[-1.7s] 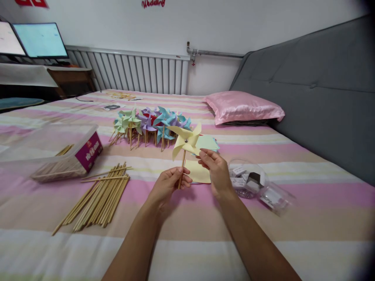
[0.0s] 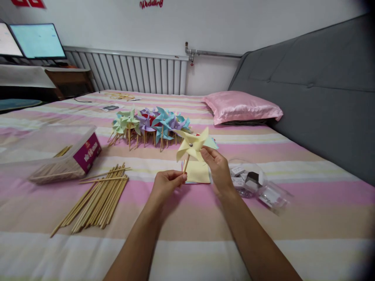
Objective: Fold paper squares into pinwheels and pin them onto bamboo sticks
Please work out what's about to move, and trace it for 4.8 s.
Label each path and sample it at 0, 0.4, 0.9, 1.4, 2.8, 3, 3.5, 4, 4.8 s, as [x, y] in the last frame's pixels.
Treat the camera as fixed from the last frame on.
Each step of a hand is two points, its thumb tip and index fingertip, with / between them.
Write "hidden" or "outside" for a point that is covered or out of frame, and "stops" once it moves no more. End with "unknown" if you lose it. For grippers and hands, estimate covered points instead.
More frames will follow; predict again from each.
yellow paper pinwheel on a bamboo stick: [192, 148] [180, 143] [181, 143] [180, 143] [180, 143] [180, 144] [181, 143] [172, 140] [136, 125]
left hand: [189, 176]/[188, 178] [183, 171]/[182, 171] [183, 171]/[183, 174] [183, 171]/[183, 174] [183, 171]/[183, 173] [183, 171]/[182, 174] [183, 171]/[183, 174] [177, 169]/[175, 168] [136, 148]/[135, 147]
right hand: [202, 150]/[200, 147] [180, 170]/[179, 167] [181, 169]/[179, 168] [180, 169]/[178, 168] [180, 169]/[178, 168] [180, 169]/[178, 168] [180, 170]/[178, 168] [176, 171]/[179, 162] [157, 218]/[158, 207]

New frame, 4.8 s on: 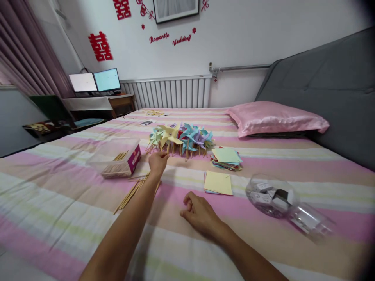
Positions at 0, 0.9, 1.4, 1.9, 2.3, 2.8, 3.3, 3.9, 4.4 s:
left hand: [169, 155]/[168, 154] [169, 151]/[169, 150] [170, 152]/[168, 152] [170, 154]/[169, 155] [169, 149]/[165, 152] [179, 143]/[182, 145] [199, 173]/[199, 173] [207, 186]/[207, 181] [208, 188]/[207, 180]
right hand: [185, 213]/[185, 204] [184, 212]/[183, 203] [184, 212]/[183, 203] [184, 212]/[183, 203] [184, 212]/[183, 202] [188, 207]/[186, 198] [223, 183]/[220, 176] [220, 188]/[219, 178] [219, 189]/[218, 179]

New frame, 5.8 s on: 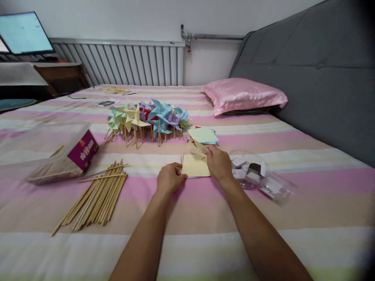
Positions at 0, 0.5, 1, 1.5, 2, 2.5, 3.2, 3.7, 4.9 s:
yellow paper square with diagonal cuts: [199, 147] [199, 146] [180, 205] outside outside stops
left hand: [185, 175]/[183, 167] [186, 172]/[182, 166] [150, 184]/[150, 178] [149, 237]/[152, 214] [181, 256]/[183, 222] [181, 254]/[180, 221] [180, 253]/[170, 216] [181, 254]/[168, 216] unknown
right hand: [207, 150]/[204, 150] [205, 148]/[204, 147] [190, 205]/[182, 200] outside/[179, 265] [181, 274]/[188, 226] [179, 263]/[183, 222] [180, 260]/[185, 221] unknown

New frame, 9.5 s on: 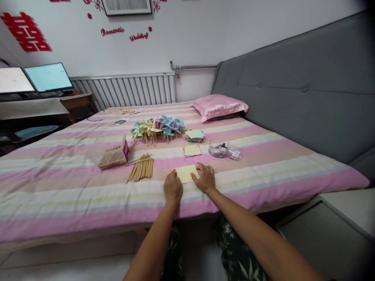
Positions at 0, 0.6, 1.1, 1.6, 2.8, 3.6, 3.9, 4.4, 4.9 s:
yellow paper square with diagonal cuts: [187, 174] [188, 170] [188, 168] [176, 168] [183, 171] [187, 172] [187, 173] [187, 174] [184, 173]
left hand: [176, 177]/[176, 170] [176, 169]/[172, 164] [178, 161]/[184, 161] [173, 164]/[172, 162] [180, 167]/[183, 169] [185, 168]/[188, 171] [187, 170]/[190, 172] [189, 172]/[189, 174] [186, 170]/[186, 171]
right hand: [193, 173]/[197, 164] [198, 165]/[199, 158] [195, 159]/[197, 153] [196, 159]/[196, 153] [189, 171]/[188, 174] [190, 172]/[191, 176] [190, 173]/[191, 177] [189, 173]/[191, 178] [188, 173]/[191, 158]

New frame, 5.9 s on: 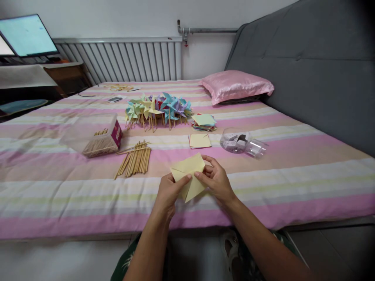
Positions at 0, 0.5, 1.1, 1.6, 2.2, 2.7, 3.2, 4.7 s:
yellow paper square with diagonal cuts: [190, 176] [191, 174] [185, 174] [189, 179] [192, 181] [190, 178] [191, 176] [178, 172]
left hand: [194, 175]/[192, 171] [191, 174]/[191, 174] [185, 172]/[185, 172] [189, 175]/[188, 180] [195, 179]/[193, 180] [193, 177]/[189, 173] [195, 176]/[191, 171] [178, 170]/[176, 163]
right hand: [196, 172]/[200, 157] [198, 171]/[204, 157] [197, 172]/[196, 175] [193, 181]/[193, 184] [194, 181]/[196, 184] [194, 179]/[196, 174] [197, 173]/[205, 153] [190, 185]/[182, 178]

